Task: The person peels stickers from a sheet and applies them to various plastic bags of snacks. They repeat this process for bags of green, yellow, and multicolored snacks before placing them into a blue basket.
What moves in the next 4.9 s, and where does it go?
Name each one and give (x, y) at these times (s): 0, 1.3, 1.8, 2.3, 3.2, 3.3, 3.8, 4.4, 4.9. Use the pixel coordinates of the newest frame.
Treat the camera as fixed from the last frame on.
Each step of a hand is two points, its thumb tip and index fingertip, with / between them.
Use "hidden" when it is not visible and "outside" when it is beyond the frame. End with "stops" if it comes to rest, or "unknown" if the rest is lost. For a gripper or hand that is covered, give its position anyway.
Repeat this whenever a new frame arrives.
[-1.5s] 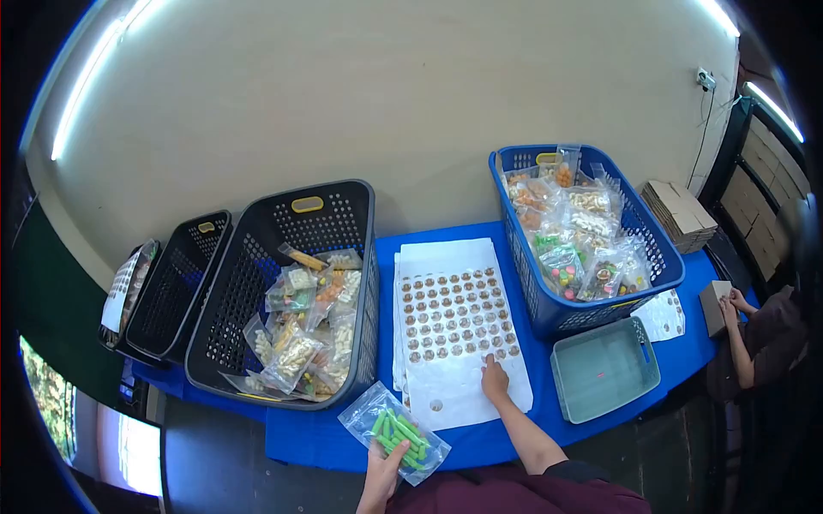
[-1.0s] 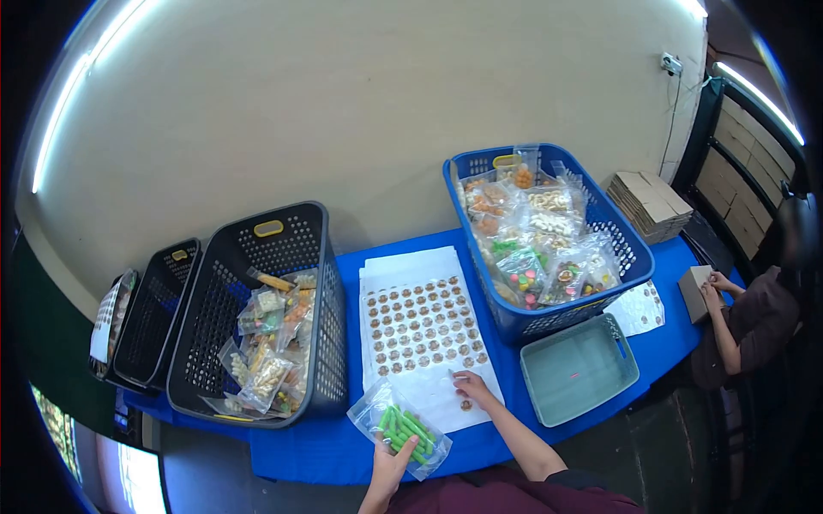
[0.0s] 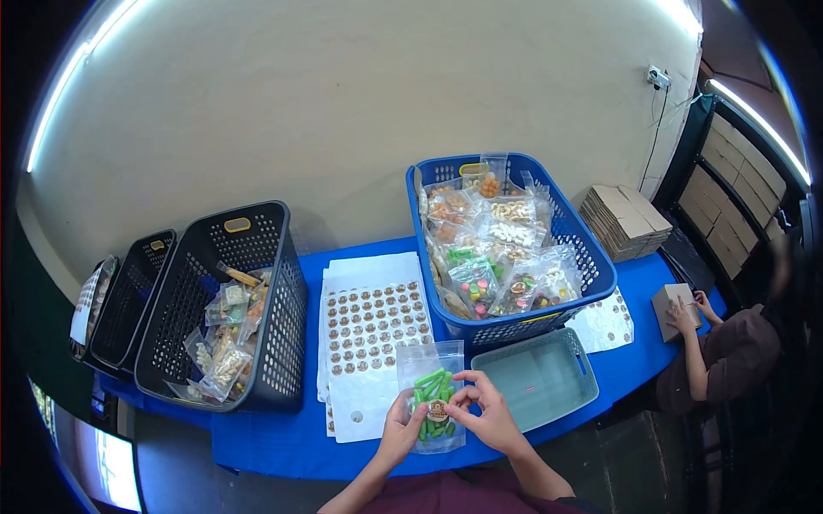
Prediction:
clear bag of green snack sticks: (432, 397) (442, 408) (438, 400) (449, 393) (427, 400) (416, 400) (376, 412) (332, 433) (348, 432)
left hand: (424, 403)/(423, 389) (444, 422)/(434, 402) (440, 409)/(434, 401) (451, 401)/(444, 391) (429, 420)/(411, 394) (420, 421)/(407, 394) (369, 423)/(374, 411) (329, 436)/(335, 429) (350, 434)/(354, 428)
right hand: (450, 407)/(457, 380) (452, 417)/(451, 405) (447, 418)/(448, 394) (458, 405)/(458, 402) (430, 403)/(430, 399) (420, 405)/(421, 398) (375, 414)/(381, 416) (336, 449)/(340, 439) (350, 444)/(354, 444)

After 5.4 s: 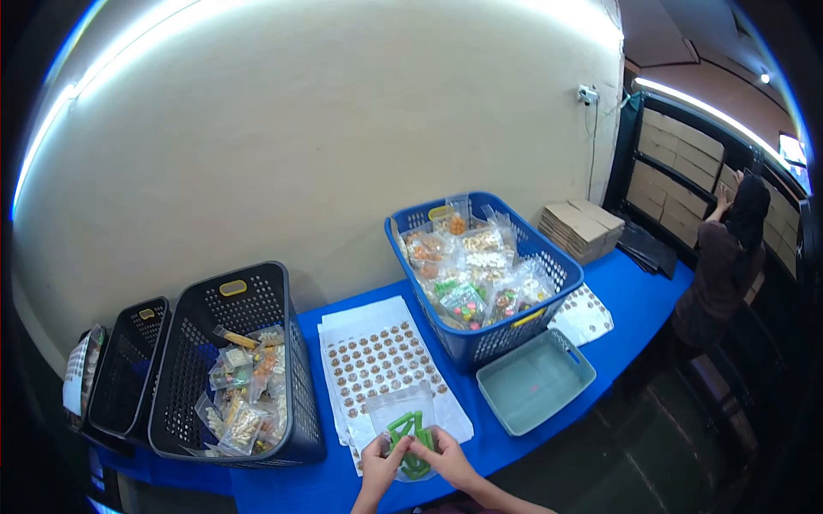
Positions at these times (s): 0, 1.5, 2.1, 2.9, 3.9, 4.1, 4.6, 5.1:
clear bag of green snack sticks: (408, 434) (491, 390) (482, 385) (509, 409) (459, 416) (496, 430) (507, 387) (531, 367)
round brown sticker: hidden (491, 398) hidden hidden hidden hidden (517, 391) (535, 369)
left hand: (406, 439)/(406, 436) (493, 353)/(500, 354) (508, 347)/(511, 347) (549, 351)/(546, 345) (469, 369)/(477, 379) (510, 365)/(520, 376) (546, 377)/(539, 371) (565, 383)/(557, 376)
right hand: (413, 446)/(413, 441) (534, 392)/(526, 372) (556, 367)/(559, 367) (570, 357)/(572, 355) (531, 406)/(526, 415) (531, 415)/(524, 426) (557, 383)/(547, 379) (577, 370)/(574, 376)

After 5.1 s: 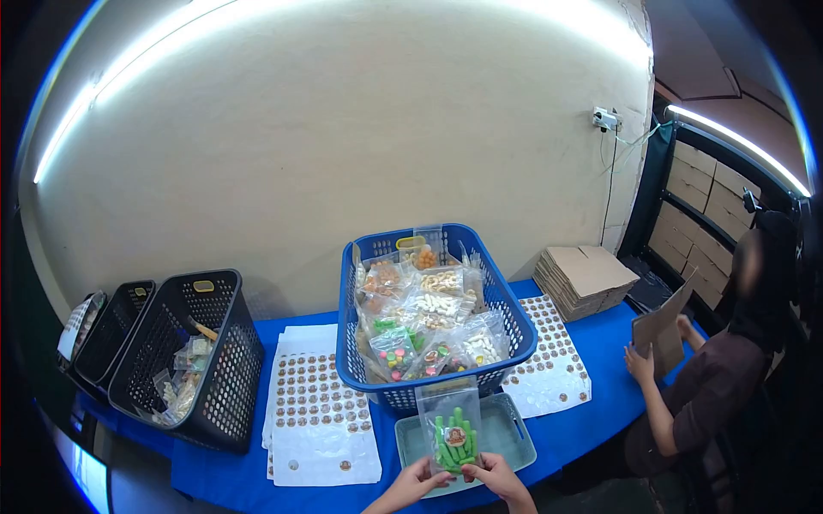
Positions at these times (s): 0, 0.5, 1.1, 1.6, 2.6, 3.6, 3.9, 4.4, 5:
clear bag of green snack sticks: (453, 433) (374, 393) (395, 349) stops
clear bag of yellow snack sticks: hidden hidden hidden hidden (127, 371) (162, 375) (170, 376) (174, 376) (246, 446)
round brown sticker: (454, 437) (381, 405) (392, 350) stops
left hand: (445, 474)/(446, 461) (392, 429)/(395, 427) (373, 400)/(356, 376) (248, 462)/(248, 451) (131, 342)/(136, 342) (181, 372)/(181, 362) (173, 363)/(167, 353) (145, 374)/(152, 376) (233, 443)/(241, 442)
right hand: (464, 466)/(462, 469) (484, 458)/(481, 458) (435, 484)/(444, 474) (385, 475)/(396, 459) (269, 440)/(265, 435) (281, 442)/(282, 424) (301, 446)/(304, 422) (241, 441)/(249, 424) (242, 464)/(251, 465)

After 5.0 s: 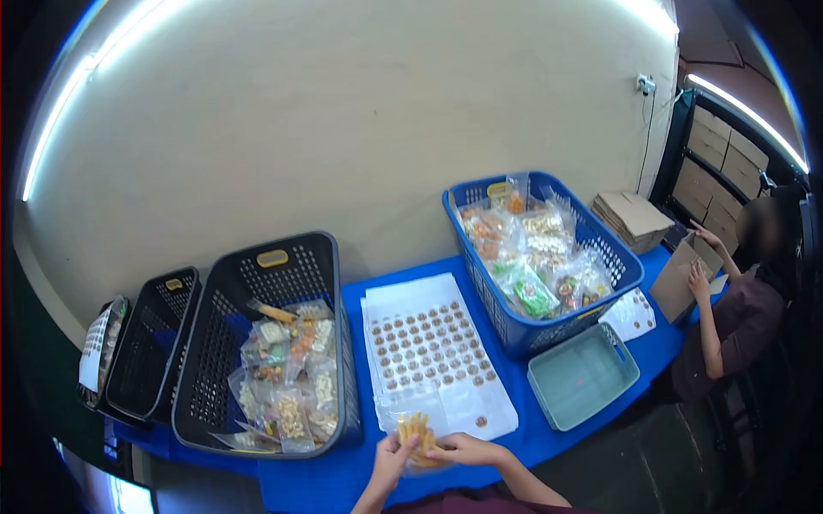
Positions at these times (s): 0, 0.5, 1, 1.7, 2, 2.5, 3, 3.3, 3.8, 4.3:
clear bag of yellow snack sticks: (415, 434) (420, 431) (439, 420) (498, 417) (513, 397) (546, 390) (510, 378) (494, 369) (470, 412) (444, 430)
round brown sticker: hidden hidden hidden (477, 380) (507, 387) (571, 399) (563, 377) (558, 370) (483, 422) (452, 442)
left hand: (414, 438)/(417, 431) (417, 430)/(423, 428) (438, 418)/(441, 415) (497, 421)/(498, 424) (511, 400)/(517, 404) (549, 391)/(549, 395) (509, 379)/(514, 373) (499, 377)/(497, 365) (462, 421)/(475, 410) (435, 442)/(450, 429)
right hand: (431, 457)/(429, 454) (470, 408)/(475, 392) (476, 389)/(481, 378) (477, 379)/(478, 377) (494, 402)/(488, 404) (576, 398)/(573, 395) (571, 378)/(569, 375) (570, 362)/(565, 357) (494, 420)/(500, 400) (465, 441)/(471, 426)

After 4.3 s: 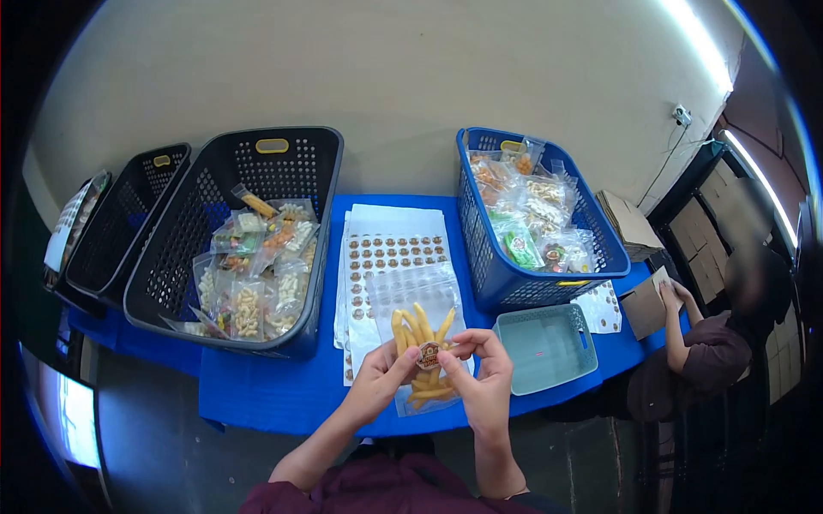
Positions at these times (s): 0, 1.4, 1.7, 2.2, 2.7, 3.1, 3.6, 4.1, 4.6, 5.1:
clear bag of yellow snack sticks: (422, 342) (434, 380) (454, 359) (484, 324) (509, 326) (519, 329) (558, 343) (558, 348) (527, 345) (508, 365)
round brown sticker: (430, 355) (445, 379) hidden hidden hidden (553, 335) (587, 340) (586, 349) (554, 351) (533, 368)
left hand: (413, 349)/(427, 342) (445, 388)/(445, 375) (469, 373)/(467, 359) (507, 337)/(502, 326) (541, 328)/(535, 331) (552, 335)/(546, 329) (592, 345)/(584, 338) (589, 356)/(581, 344) (547, 344)/(547, 346) (534, 374)/(531, 365)
right hand: (445, 356)/(454, 341) (450, 367)/(447, 368) (480, 358)/(477, 352) (520, 323)/(516, 317) (546, 328)/(539, 324) (567, 339)/(564, 335) (592, 337)/(586, 335) (591, 343)/(587, 341) (562, 350)/(556, 343) (545, 367)/(535, 362)

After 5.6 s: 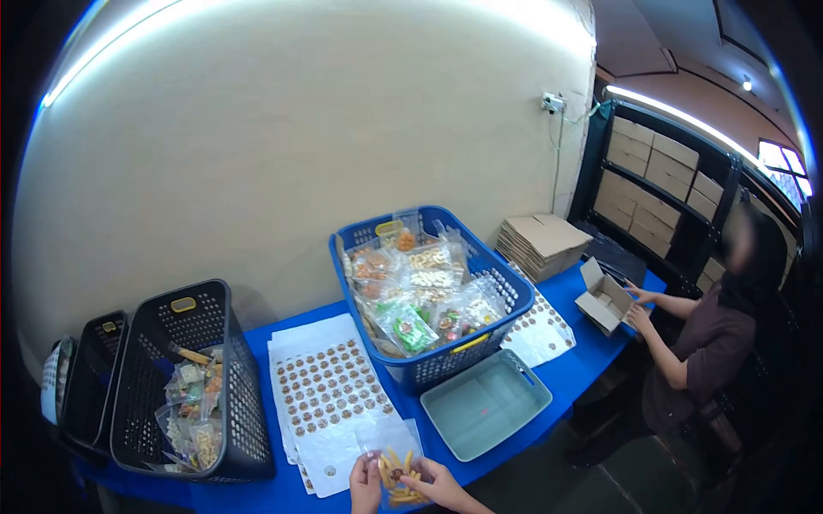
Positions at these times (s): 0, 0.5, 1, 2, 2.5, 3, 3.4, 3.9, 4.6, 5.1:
clear bag of yellow snack sticks: (395, 468) (383, 503) (358, 486) (399, 470) (367, 389) (410, 311) stops
left hand: (374, 459)/(385, 462) (367, 491)/(367, 490) (313, 471)/(319, 475) (393, 442)/(392, 441) (337, 369)/(342, 367) (361, 382)/(342, 362) (245, 484)/(244, 438) (181, 506)/(184, 438) (110, 470)/(120, 428) (173, 430)/(172, 421)
right hand: (404, 478)/(405, 472) (368, 496)/(377, 485) outside (408, 453)/(417, 451) (528, 358)/(508, 354) (547, 334)/(513, 323) (517, 308)/(482, 301) (519, 319)/(473, 301) (361, 422)/(303, 415) (333, 476)/(299, 461)

